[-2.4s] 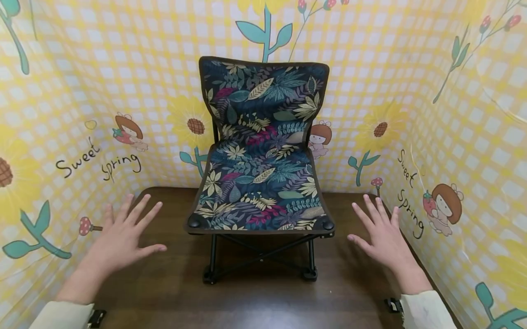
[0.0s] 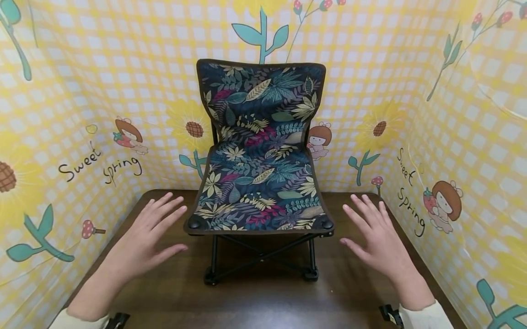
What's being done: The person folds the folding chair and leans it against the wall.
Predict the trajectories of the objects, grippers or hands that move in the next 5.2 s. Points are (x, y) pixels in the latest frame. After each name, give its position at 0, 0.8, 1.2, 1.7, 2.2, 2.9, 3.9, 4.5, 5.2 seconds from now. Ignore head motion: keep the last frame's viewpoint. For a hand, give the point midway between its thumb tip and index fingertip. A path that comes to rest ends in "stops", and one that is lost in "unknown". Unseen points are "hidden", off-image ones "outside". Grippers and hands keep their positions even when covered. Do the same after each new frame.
left hand: (179, 228) (188, 232) (193, 234) (199, 238) (194, 234) (195, 233) (198, 231) (199, 226) (202, 220)
right hand: (333, 222) (320, 226) (315, 228) (308, 229) (308, 230) (308, 231) (306, 229) (304, 225) (303, 219)

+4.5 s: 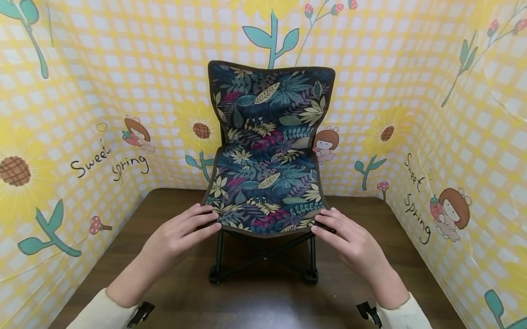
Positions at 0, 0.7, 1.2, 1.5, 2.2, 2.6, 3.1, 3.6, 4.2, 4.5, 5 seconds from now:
left hand: (207, 227) (210, 221) (212, 216) (214, 214) (218, 209) (221, 206) (226, 203) (232, 199) (239, 195) (242, 192) (248, 188)
right hand: (310, 229) (309, 222) (308, 219) (308, 216) (305, 210) (300, 206) (298, 201) (293, 197) (289, 192) (287, 191) (283, 186)

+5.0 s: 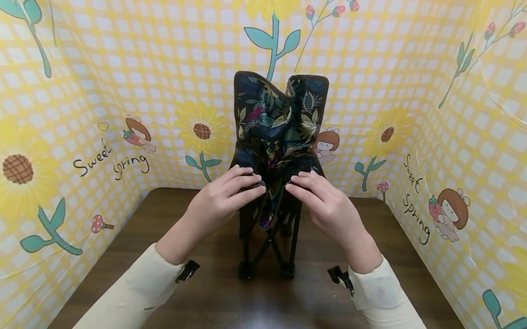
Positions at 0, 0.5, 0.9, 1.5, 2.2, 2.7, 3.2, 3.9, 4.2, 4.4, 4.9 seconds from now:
left hand: (251, 190) (255, 187) (257, 185) (259, 181) (262, 179) (261, 177) (261, 180) (261, 185) (256, 186) (250, 184) (238, 183)
right hand: (285, 188) (283, 184) (283, 182) (280, 179) (277, 176) (274, 174) (277, 177) (282, 182) (286, 182) (291, 182) (303, 183)

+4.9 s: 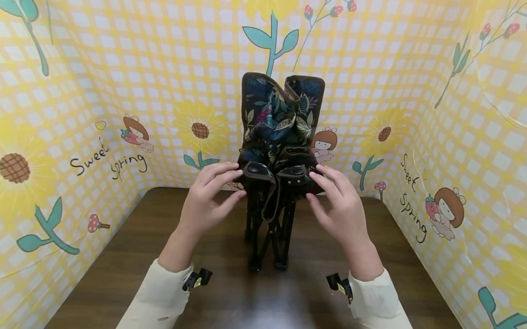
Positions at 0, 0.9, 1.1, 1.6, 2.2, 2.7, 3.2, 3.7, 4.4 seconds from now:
left hand: (236, 183) (227, 202) (230, 207) (237, 221) (243, 231) stops
right hand: (300, 183) (316, 199) (311, 205) (299, 217) (287, 228) (281, 231) stops

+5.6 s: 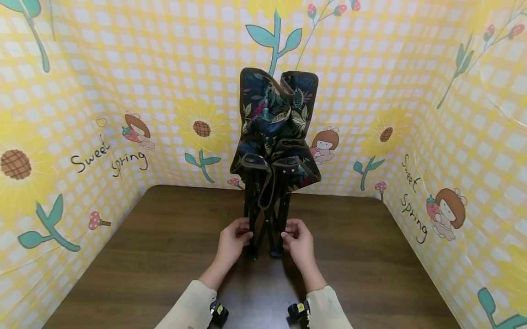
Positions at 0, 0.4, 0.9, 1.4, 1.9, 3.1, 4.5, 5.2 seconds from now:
leaf-patterned folding chair: (273, 154) (273, 152) (273, 149) (272, 145) (272, 144) (271, 141) (270, 137) (270, 136)
left hand: (244, 225) (244, 221) (243, 218) (243, 214) (244, 212) (244, 209) (243, 200) (243, 199)
right hand: (275, 228) (273, 223) (273, 219) (272, 215) (273, 213) (272, 208) (271, 200) (271, 199)

